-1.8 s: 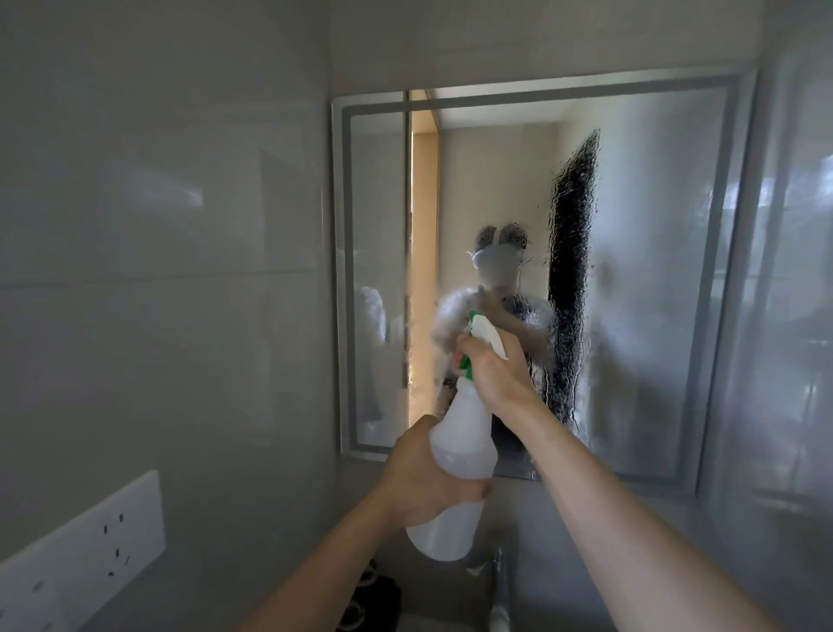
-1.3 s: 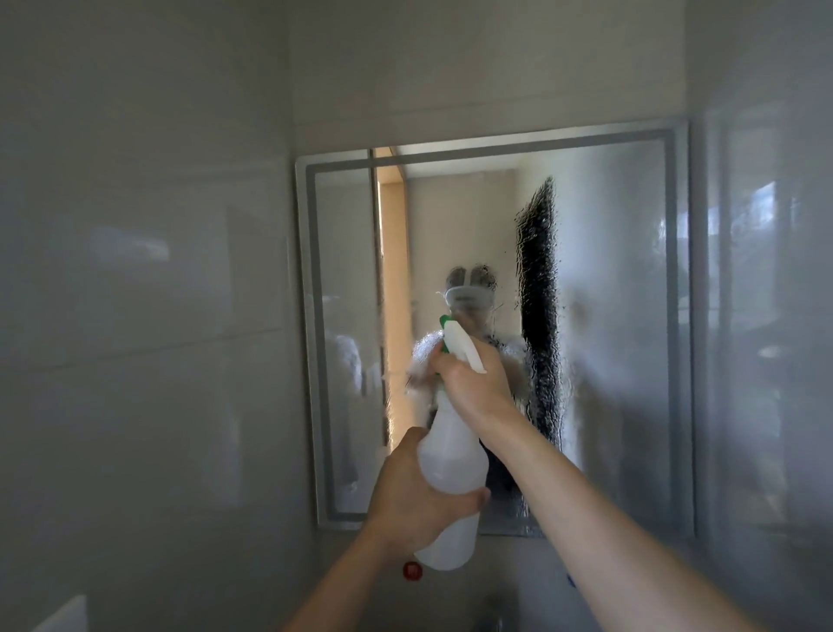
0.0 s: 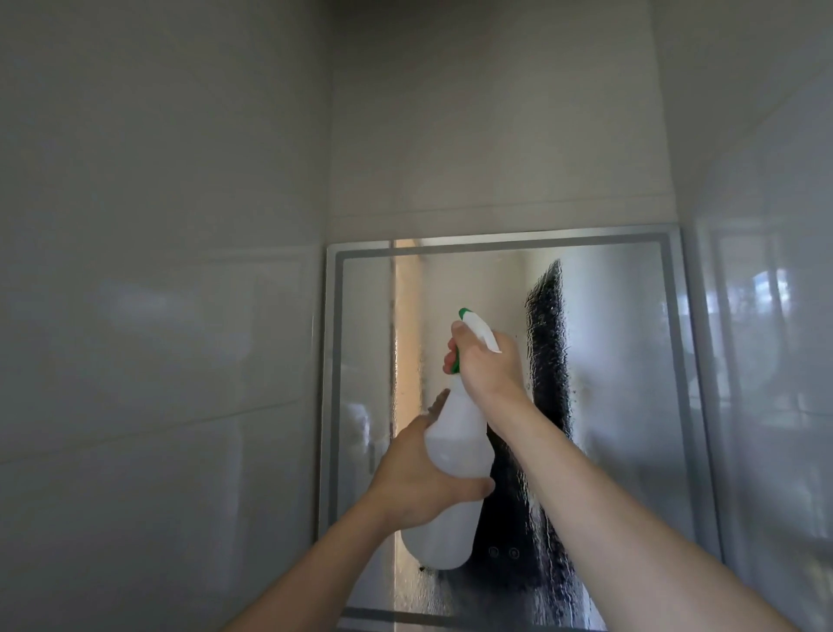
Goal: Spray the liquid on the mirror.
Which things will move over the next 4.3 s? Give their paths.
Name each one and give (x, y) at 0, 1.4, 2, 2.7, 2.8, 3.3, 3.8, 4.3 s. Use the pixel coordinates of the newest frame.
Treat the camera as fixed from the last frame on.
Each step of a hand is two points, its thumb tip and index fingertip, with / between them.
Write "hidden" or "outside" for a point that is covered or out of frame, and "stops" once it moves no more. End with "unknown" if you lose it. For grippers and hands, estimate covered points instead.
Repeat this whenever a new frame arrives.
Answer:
white spray bottle with green nozzle: (457, 450) (405, 439) (399, 506) (408, 580) (414, 595) outside outside outside
left hand: (491, 488)/(456, 432) (441, 469)/(397, 433) (437, 537)/(393, 503) (449, 602)/(420, 577) (450, 618)/(425, 596) outside outside outside
right hand: (455, 325)/(449, 347) (379, 345)/(378, 348) (378, 412)/(383, 412) (377, 471)/(381, 462) (381, 480)/(379, 483) (381, 541)/(383, 540) (384, 604)/(383, 622) (538, 612)/outside

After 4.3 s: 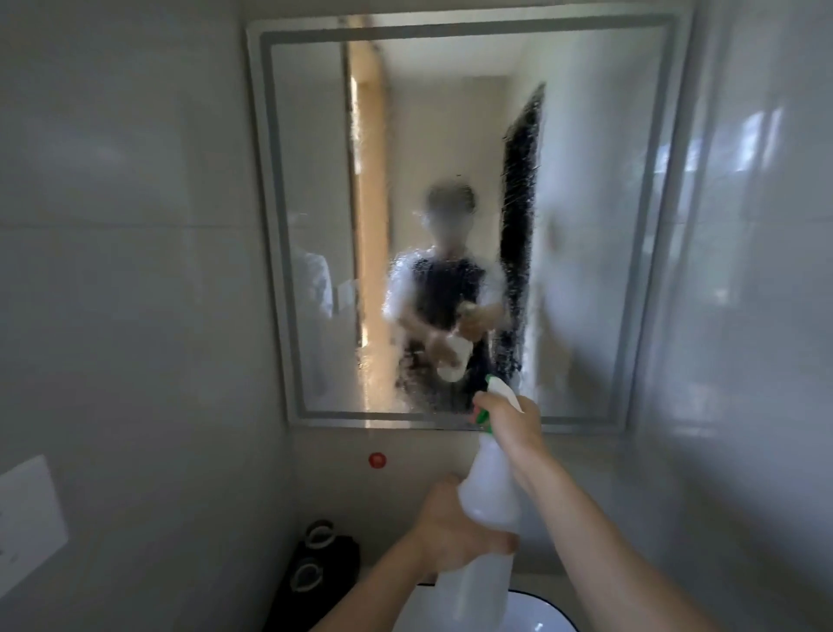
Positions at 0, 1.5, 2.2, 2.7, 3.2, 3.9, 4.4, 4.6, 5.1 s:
white spray bottle with green nozzle: (487, 506) (596, 212) (384, 265) (493, 319) (634, 444) outside outside outside outside
left hand: (517, 547)/(488, 500) (635, 242)/(589, 221) (423, 281)/(377, 259) (528, 346)/(495, 316) (674, 483)/(631, 435) outside outside outside outside
right hand: (477, 398)/(479, 422) (615, 74)/(607, 84) (351, 149)/(347, 166) (488, 212)/(486, 236) (609, 331)/(618, 352) (623, 601)/(626, 620) outside outside outside

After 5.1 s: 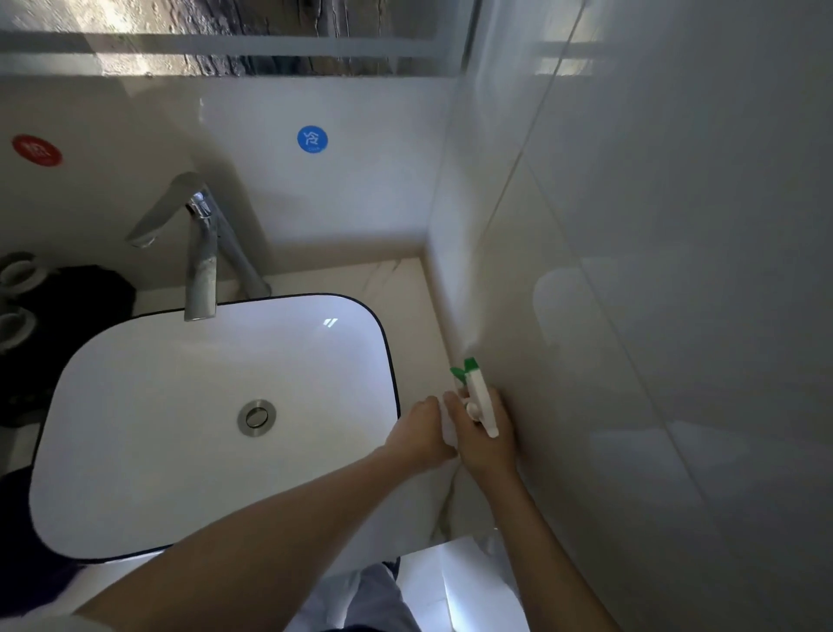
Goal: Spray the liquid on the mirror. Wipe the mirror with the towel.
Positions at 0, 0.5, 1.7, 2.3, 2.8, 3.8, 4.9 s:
white spray bottle with green nozzle: (469, 414) (276, 543) stops
purple towel: (23, 554) (23, 554) (23, 554) outside outside (257, 482) (205, 444)
left hand: (457, 446)/(443, 412) (298, 497)/(311, 492) outside outside outside (258, 434)/(270, 400) (106, 329)/(94, 289)
right hand: (445, 397)/(458, 401) (512, 513)/(519, 481) outside outside outside (323, 428)/(306, 392) (332, 478)/(333, 495)

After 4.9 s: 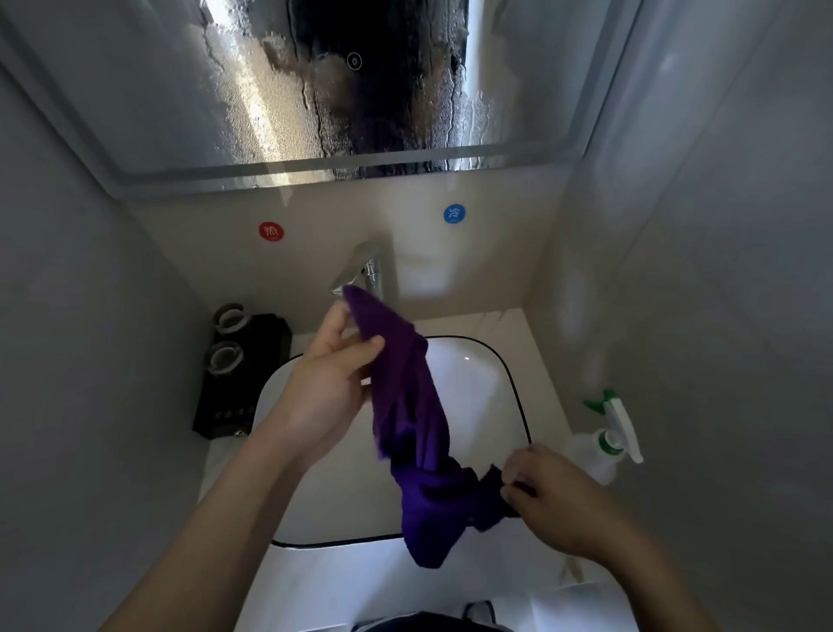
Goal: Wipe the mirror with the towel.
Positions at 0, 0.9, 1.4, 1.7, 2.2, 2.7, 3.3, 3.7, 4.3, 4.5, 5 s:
purple towel: (419, 437) (383, 385) (326, 442) (346, 402) (375, 364) (375, 330) (367, 329) (397, 288) (517, 54) outside outside
left hand: (391, 340)/(392, 312) (332, 361)/(346, 256) (217, 396)/(203, 322) (204, 362)/(186, 310) (299, 394)/(310, 385) (409, 392)/(383, 378) (328, 160)/(332, 174) (478, 49)/(481, 73) outside outside outside
right hand: (503, 481)/(508, 495) (399, 442)/(384, 446) (391, 389)/(387, 376) (441, 321)/(407, 321) (384, 307)/(349, 234) (393, 317)/(374, 208) (433, 349)/(416, 269) (378, 270)/(423, 139) outside outside outside

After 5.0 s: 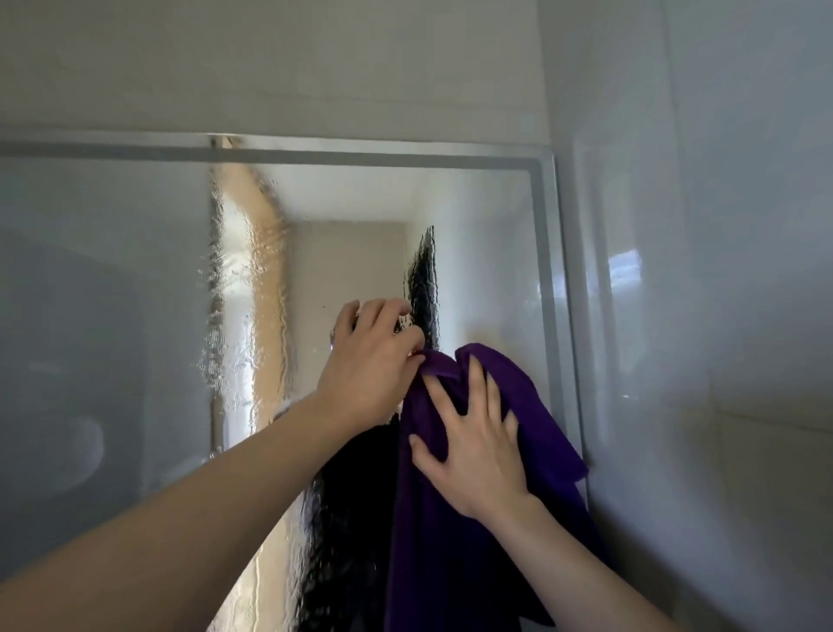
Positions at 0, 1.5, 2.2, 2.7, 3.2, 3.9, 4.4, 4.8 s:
purple towel: (462, 502) (496, 433) (491, 376) (497, 397) (447, 327) (486, 340) (488, 305) (460, 355)
left hand: (418, 356)/(411, 347) (385, 391)/(394, 273) (384, 390)/(397, 272) (383, 388)/(399, 273) (380, 380)/(395, 272) (383, 393)/(371, 257) (335, 371)/(302, 227) (332, 369)/(302, 233)
right hand: (411, 432)/(430, 369) (440, 357)/(450, 292) (435, 303)/(449, 235) (467, 327)/(475, 275) (403, 241)/(401, 190) (453, 256)/(445, 213) (429, 203)/(430, 153) (427, 292)/(395, 259)

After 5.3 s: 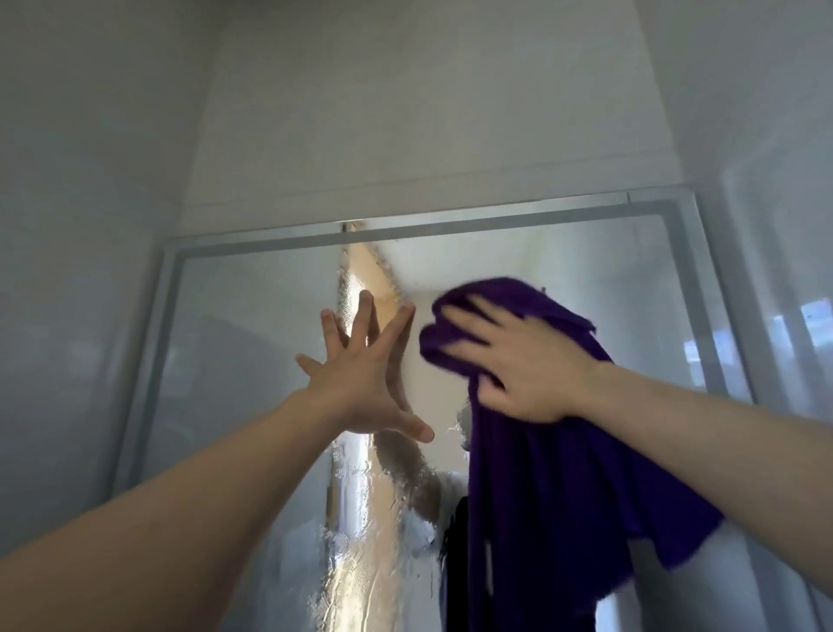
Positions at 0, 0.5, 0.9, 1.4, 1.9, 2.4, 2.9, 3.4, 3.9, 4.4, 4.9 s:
purple towel: (547, 450) (573, 416) (605, 493) (474, 398) (504, 373) (387, 491) (445, 377) (363, 387) (368, 371) (361, 404) (272, 403)
left hand: (435, 442)/(411, 301) (435, 437)/(407, 300) (385, 447)/(395, 306) (360, 426)/(319, 287) (274, 431)/(265, 290) (275, 427)/(264, 290) (280, 431)/(268, 295) (281, 430)/(262, 294) (284, 427)/(263, 296) (214, 436)/(201, 319) (207, 435)/(199, 315)
right hand: (479, 377)/(441, 339) (492, 309)/(476, 257) (539, 421)/(492, 369) (403, 311)/(384, 264) (459, 261)/(461, 211) (355, 465)/(330, 434) (366, 273)/(359, 222) (344, 312)/(338, 269) (321, 315)/(314, 257) (321, 344)/(306, 300) (230, 346)/(224, 296)

